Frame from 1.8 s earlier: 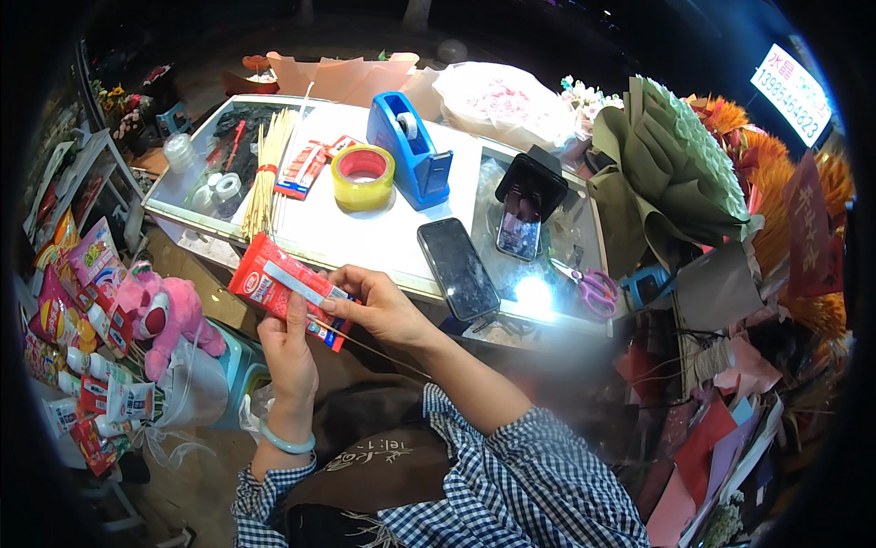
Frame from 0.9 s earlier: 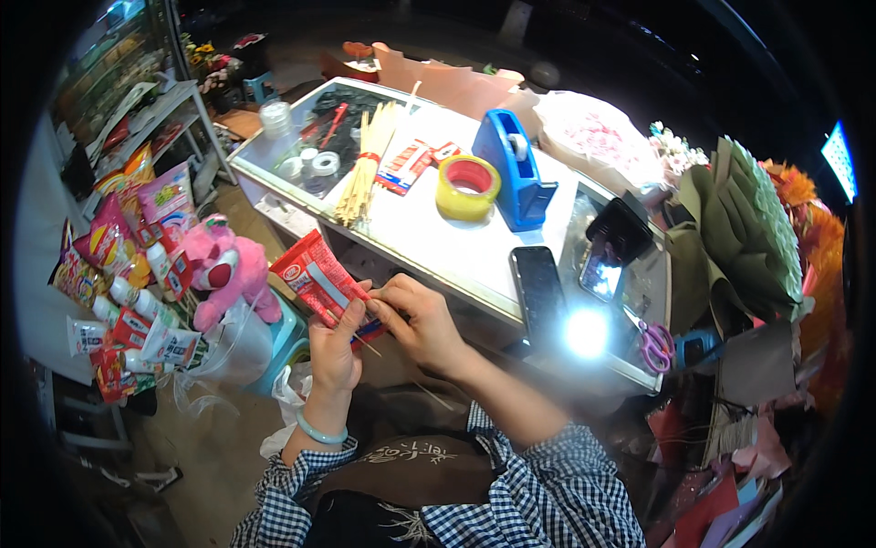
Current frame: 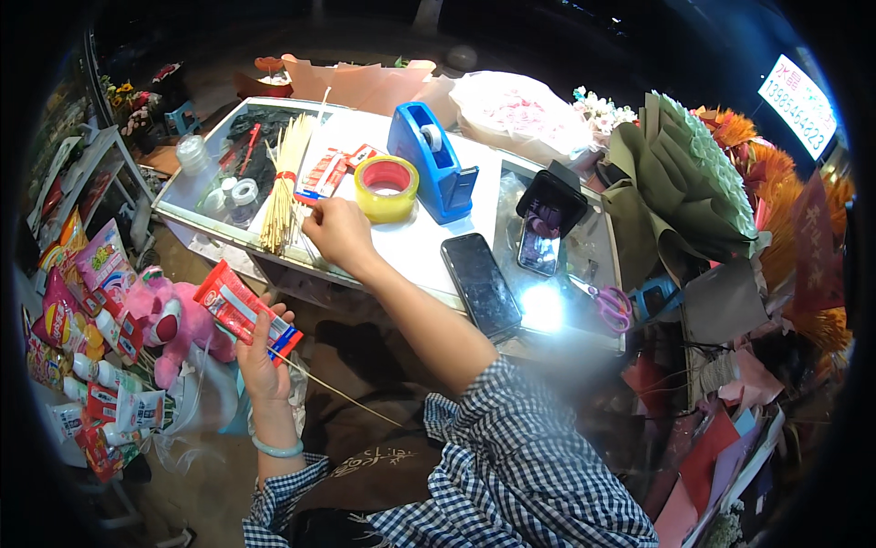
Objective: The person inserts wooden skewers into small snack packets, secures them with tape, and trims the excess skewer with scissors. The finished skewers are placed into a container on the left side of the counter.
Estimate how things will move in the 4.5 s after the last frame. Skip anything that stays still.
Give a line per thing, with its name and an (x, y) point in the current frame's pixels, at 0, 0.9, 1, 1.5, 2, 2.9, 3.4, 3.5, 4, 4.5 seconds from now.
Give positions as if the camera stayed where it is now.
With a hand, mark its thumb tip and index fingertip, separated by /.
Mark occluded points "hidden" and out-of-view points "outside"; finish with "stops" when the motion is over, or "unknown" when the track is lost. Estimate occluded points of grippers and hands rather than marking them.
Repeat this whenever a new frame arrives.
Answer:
red snack packet: (248, 312) (271, 294) (279, 291) (290, 297) (316, 302) (316, 297) (299, 294) (299, 294) (292, 292) (285, 290)
wooden skewer: (331, 388) (352, 371) (349, 363) (345, 348) (368, 360) (375, 372) (359, 362) (359, 362) (351, 357) (345, 353)
wooden skewer: (304, 244) (544, 388) (515, 383) (400, 355) (389, 355) (378, 362) (362, 359) (362, 359) (354, 356) (348, 352)
left hand: (261, 314)/(262, 297) (285, 296)/(290, 286) (287, 289)/(301, 279) (281, 298)/(312, 281) (308, 304)/(346, 291) (324, 303)/(354, 298) (302, 295)/(327, 289) (303, 297)/(326, 289) (295, 296)/(321, 290) (287, 293)/(313, 287)
right hand: (311, 220)/(317, 225) (655, 308)/(643, 299) (560, 314)/(546, 312) (400, 360)/(391, 350) (390, 359)/(385, 349) (368, 352)/(364, 347) (377, 369)/(371, 392) (377, 369)/(371, 392) (370, 364)/(360, 384) (368, 364)/(360, 376)

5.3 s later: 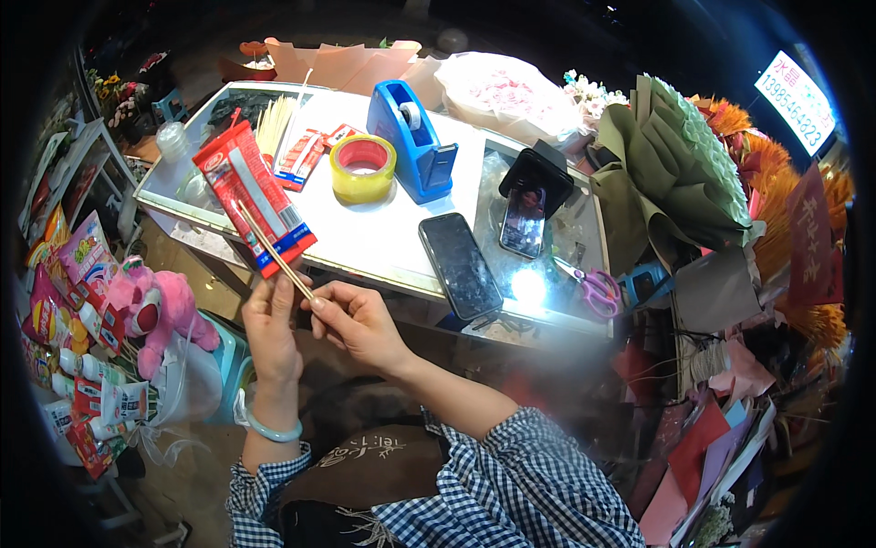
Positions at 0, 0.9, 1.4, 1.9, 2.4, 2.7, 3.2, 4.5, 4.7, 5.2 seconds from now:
red snack packet: (255, 197) (237, 212) (259, 229) (261, 211) (252, 221) (289, 213) (292, 224) (284, 238) (277, 248) (260, 259)
wooden skewer: (290, 275) (238, 295) (251, 309) (266, 332) (253, 310) (277, 296) (296, 313) (276, 333) (282, 347) (282, 358)
wooden skewer: (293, 273) (241, 295) (254, 309) (268, 332) (255, 309) (279, 295) (298, 312) (279, 333) (285, 346) (285, 358)
left hand: (280, 276)/(295, 266) (238, 301)/(240, 290) (240, 295)/(262, 302) (248, 281)/(255, 270) (229, 289)/(258, 306) (258, 279)/(285, 284) (272, 289)/(300, 293) (259, 281)/(270, 280) (266, 292)/(277, 299) (287, 314)/(287, 307)
right hand: (316, 301)/(305, 310) (430, 122)/(443, 120) (462, 139)/(466, 126) (465, 160)/(469, 163) (473, 172)/(477, 174) (344, 276)/(335, 266) (295, 277)/(318, 270) (298, 311)/(309, 323) (300, 320)/(308, 331) (303, 320)/(299, 334)

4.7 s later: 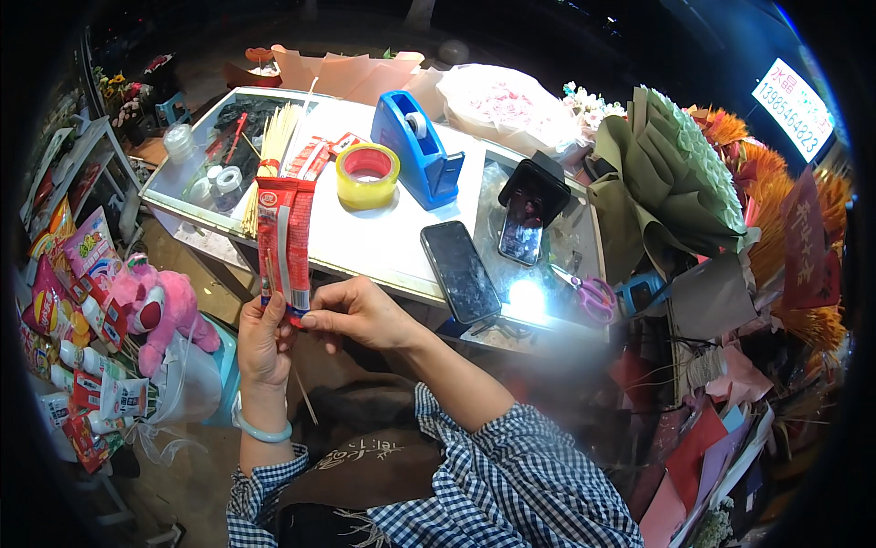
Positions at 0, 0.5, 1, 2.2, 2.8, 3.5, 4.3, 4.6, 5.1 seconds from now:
red snack packet: (285, 249) (268, 259) (273, 254) (285, 262) (288, 260) (283, 251) (274, 249) stops
wooden skewer: (286, 345) (286, 356) (294, 356) (307, 348) (317, 336) (316, 332) (323, 348) (311, 334) (323, 352)
wooden skewer: (289, 345) (289, 356) (297, 356) (309, 348) (319, 336) (319, 331) (326, 348) (314, 334) (325, 352)
left hand: (272, 292)/(283, 299) (293, 313)/(293, 307) (295, 298)/(296, 271) (275, 281)/(300, 271) (264, 280)/(297, 265) (278, 284)/(308, 269) (284, 290)/(306, 290) (267, 292)/(294, 285) (269, 298)/(283, 288)
right hand: (306, 319)/(313, 330) (308, 319)/(303, 332) (379, 216)/(376, 211) (453, 169)/(454, 166) (432, 230)/(430, 232) (319, 315)/(318, 308) (297, 299)/(315, 293) (298, 297)/(324, 284) (322, 303)/(321, 318)

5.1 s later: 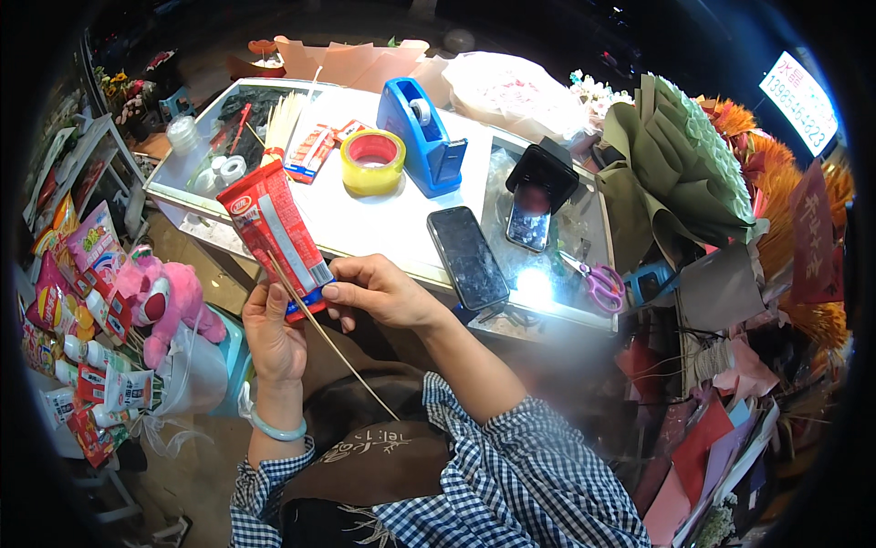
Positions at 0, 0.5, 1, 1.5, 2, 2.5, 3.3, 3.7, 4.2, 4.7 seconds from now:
red snack packet: (278, 240) (273, 238) (287, 238) (285, 236) (298, 212) (309, 240) (271, 261) (245, 262) (242, 267) (244, 254)
wooden skewer: (327, 340) (336, 344) (341, 345) (341, 341) (339, 343) (342, 339) (346, 333) (339, 314) (337, 311) (342, 300)
wooden skewer: (330, 340) (338, 344) (344, 345) (343, 341) (342, 343) (345, 339) (349, 333) (342, 314) (340, 311) (344, 298)
purple-handled scissors: (595, 279) (595, 279) (595, 279) (595, 279) (595, 279) (595, 279) (589, 275) (604, 298) (389, 364) (387, 358)
left hand: (273, 285)/(288, 275) (289, 286)/(298, 285) (309, 292)/(314, 284) (306, 308)/(314, 291) (290, 281)/(294, 271) (322, 285)/(333, 263) (288, 270)/(295, 259) (272, 267)/(266, 249) (275, 269)/(268, 253) (331, 287)/(341, 282)
right hand: (326, 290)/(325, 304) (327, 286)/(332, 303) (324, 290)/(317, 297) (341, 285)/(338, 300) (339, 285)/(338, 286) (338, 328)/(337, 321) (601, 296)/(604, 266) (587, 323)/(593, 287) (385, 369)/(376, 362) (380, 354)/(369, 353)

